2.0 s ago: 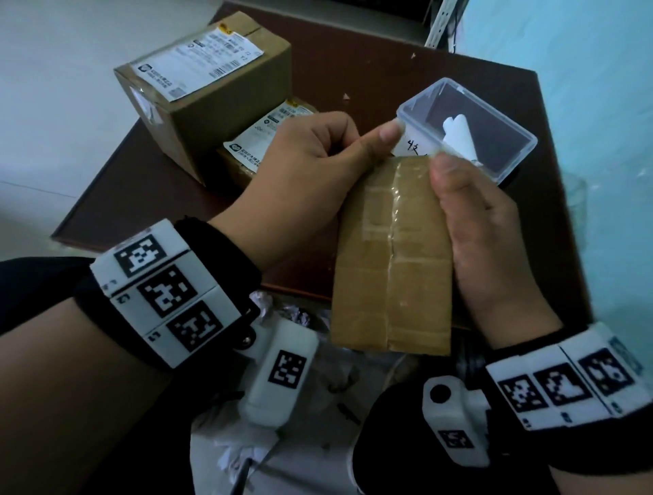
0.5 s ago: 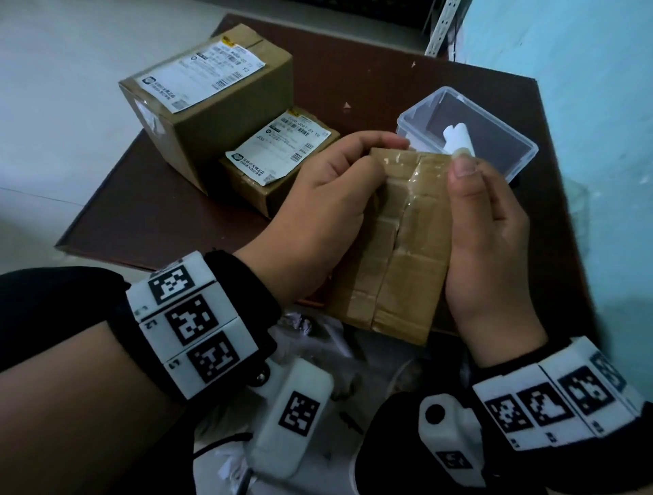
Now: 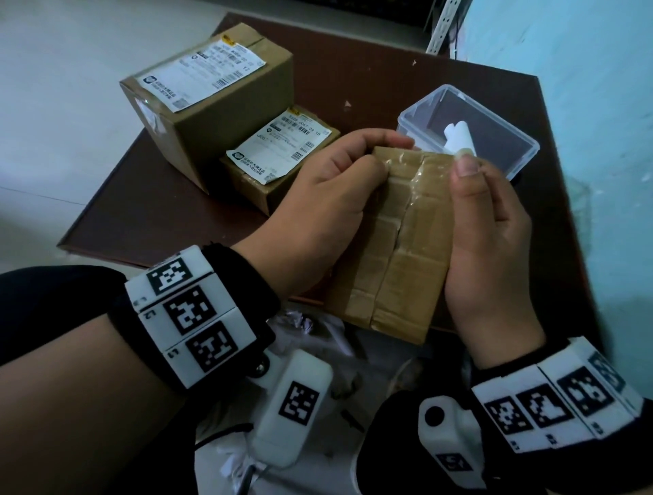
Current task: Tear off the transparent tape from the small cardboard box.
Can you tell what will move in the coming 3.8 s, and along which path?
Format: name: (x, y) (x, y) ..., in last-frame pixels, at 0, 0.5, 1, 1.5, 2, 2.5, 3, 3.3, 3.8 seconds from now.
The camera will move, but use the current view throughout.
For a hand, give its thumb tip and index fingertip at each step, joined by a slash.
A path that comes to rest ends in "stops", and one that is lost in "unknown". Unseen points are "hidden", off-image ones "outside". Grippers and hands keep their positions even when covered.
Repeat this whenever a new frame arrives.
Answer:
small plain taped cardboard box: (394, 244) (394, 242) (393, 242) (381, 254) (386, 245) (388, 243) (385, 253) (377, 258) (394, 254)
left hand: (375, 170)/(407, 156) (378, 175)/(412, 153) (383, 165)/(407, 150) (394, 135)/(383, 163) (385, 144)/(403, 151) (382, 150)/(405, 145) (401, 150)/(386, 163) (311, 90)/(334, 144) (392, 150)/(397, 154)
right hand: (463, 158)/(428, 179) (467, 159)/(432, 173) (467, 161)/(432, 178) (444, 169)/(416, 205) (450, 161)/(418, 190) (457, 159)/(419, 183) (449, 164)/(415, 201) (430, 162)/(394, 198) (446, 159)/(410, 151)

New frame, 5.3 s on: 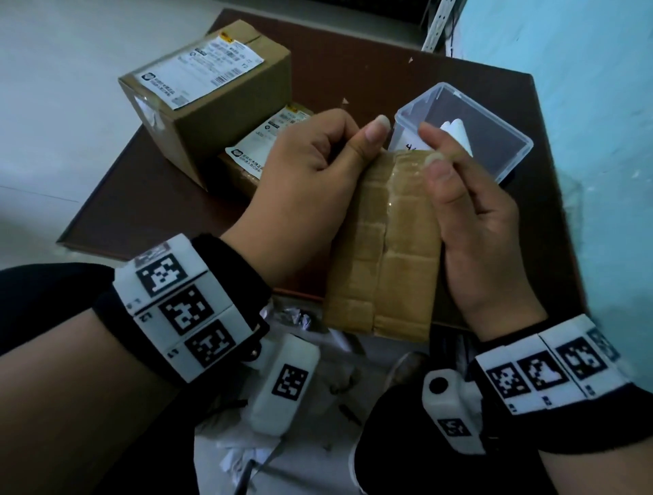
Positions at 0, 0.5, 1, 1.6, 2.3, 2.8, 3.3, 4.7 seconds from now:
small plain taped cardboard box: (386, 245) (388, 240) (367, 249) (387, 233) (386, 233) (382, 234) (381, 226) (385, 251)
left hand: (371, 125)/(360, 166) (389, 151)/(382, 149) (339, 100)/(350, 159) (383, 149)/(396, 142) (378, 146)/(395, 134) (359, 140)/(388, 135) (346, 114)/(356, 128) (401, 181)/(378, 142)
right hand: (436, 163)/(422, 133) (452, 163)/(434, 140) (419, 176)/(394, 172) (461, 157)/(431, 150) (457, 158)/(428, 167) (453, 158)/(426, 177) (450, 156)/(418, 159) (435, 178)/(410, 177)

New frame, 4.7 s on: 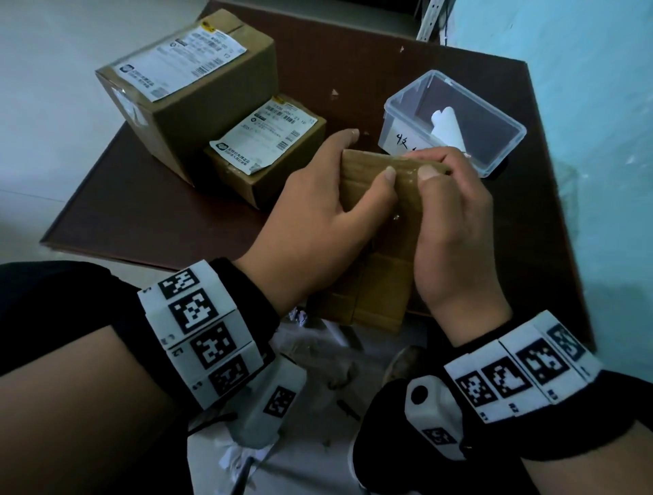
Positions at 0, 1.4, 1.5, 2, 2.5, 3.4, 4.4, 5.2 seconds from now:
small plain taped cardboard box: (372, 242) (372, 240) (372, 240) (371, 240) (373, 240) (375, 233) (368, 236) (379, 218)
left hand: (386, 169)/(364, 130) (391, 157)/(379, 154) (387, 160)/(381, 152) (386, 158)/(381, 154) (385, 156)/(379, 155) (380, 140)/(374, 151) (350, 120)/(348, 173) (309, 122)/(348, 137)
right hand: (422, 166)/(395, 165) (434, 160)/(399, 167) (431, 161)/(399, 168) (430, 160)/(396, 166) (430, 160)/(396, 162) (427, 150)/(398, 150) (414, 148)/(390, 178) (452, 133)/(415, 184)

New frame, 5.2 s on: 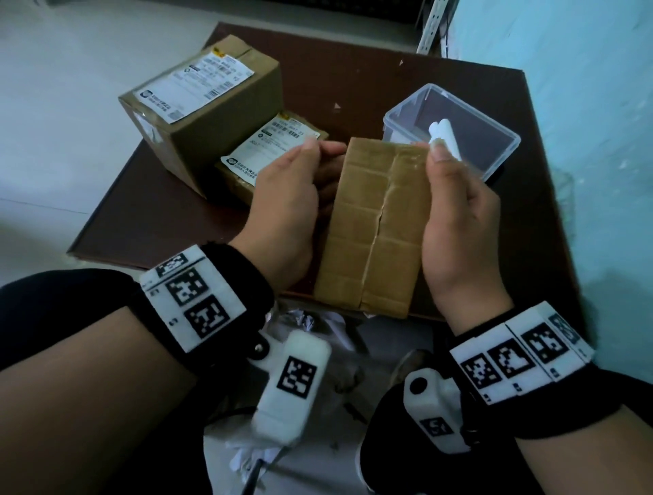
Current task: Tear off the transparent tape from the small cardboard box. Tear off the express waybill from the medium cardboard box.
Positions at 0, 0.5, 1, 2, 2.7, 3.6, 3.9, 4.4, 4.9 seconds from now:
small plain taped cardboard box: (375, 227) (388, 223) (383, 170) (380, 202) (380, 237) stops
medium cardboard box with white waybill: (266, 155) (266, 155) (266, 155) (266, 155) (277, 161) (268, 142) (312, 98) (374, 106) (397, 116)
left hand: (311, 140)/(347, 153) (353, 134)/(355, 189) (351, 127)/(347, 155) (357, 202)/(356, 179) (273, 193)/(278, 183) (259, 159)/(245, 124) (291, 130)/(280, 108) (379, 144)/(352, 114) (394, 169)/(386, 147)
right hand: (441, 149)/(410, 195) (458, 141)/(415, 166) (377, 176)/(399, 145) (391, 190)/(413, 188) (288, 181)/(288, 164) (308, 172)/(312, 154) (341, 150)/(349, 113) (405, 155)/(423, 121) (417, 167)/(428, 145)

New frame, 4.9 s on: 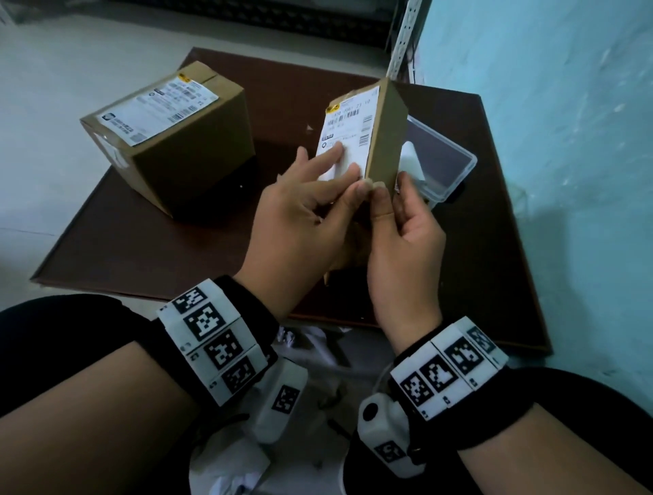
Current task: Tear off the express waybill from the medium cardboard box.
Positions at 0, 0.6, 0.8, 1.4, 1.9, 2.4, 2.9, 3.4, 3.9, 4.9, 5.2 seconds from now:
left hand: (359, 190)/(352, 169) (349, 195)/(347, 170) (348, 193)/(346, 170) (345, 189)/(348, 165) (344, 188)/(345, 170) (334, 186)/(338, 176) (338, 185)/(334, 180) (338, 184)/(335, 176) (326, 184)/(335, 172) (334, 188)/(334, 180) (333, 191)/(336, 190)

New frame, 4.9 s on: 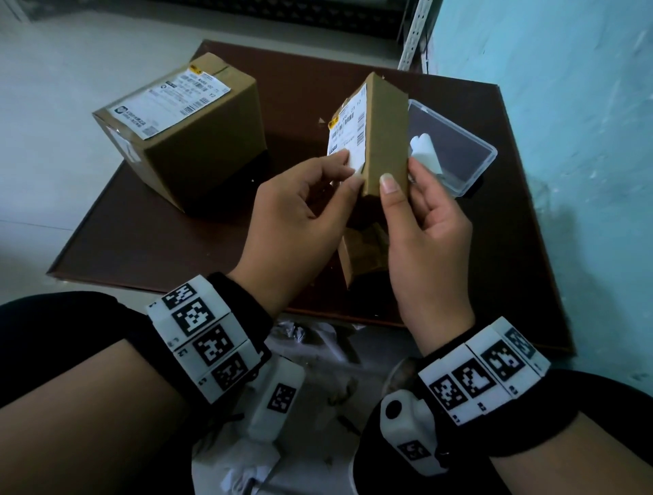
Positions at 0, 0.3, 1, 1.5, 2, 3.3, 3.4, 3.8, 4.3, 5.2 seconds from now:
medium cardboard box with white waybill: (368, 138) (369, 137) (372, 142) (371, 144) (368, 141) (367, 162) (364, 162) (365, 165) (366, 166) (357, 176)
left hand: (349, 181)/(350, 173) (349, 185)/(351, 184) (355, 187)/(352, 166) (354, 177)/(347, 158) (361, 185)/(349, 170) (369, 187)/(349, 157) (370, 188)/(348, 157) (356, 180)/(347, 165) (349, 179)/(345, 160) (367, 185)/(358, 156)
right hand: (392, 179)/(405, 150) (391, 181)/(407, 151) (372, 188)/(403, 163) (384, 186)/(401, 163) (389, 185)/(395, 164) (397, 173)/(412, 159) (402, 171)/(409, 159) (391, 175)/(406, 157) (391, 175)/(406, 158) (399, 175)/(403, 166)

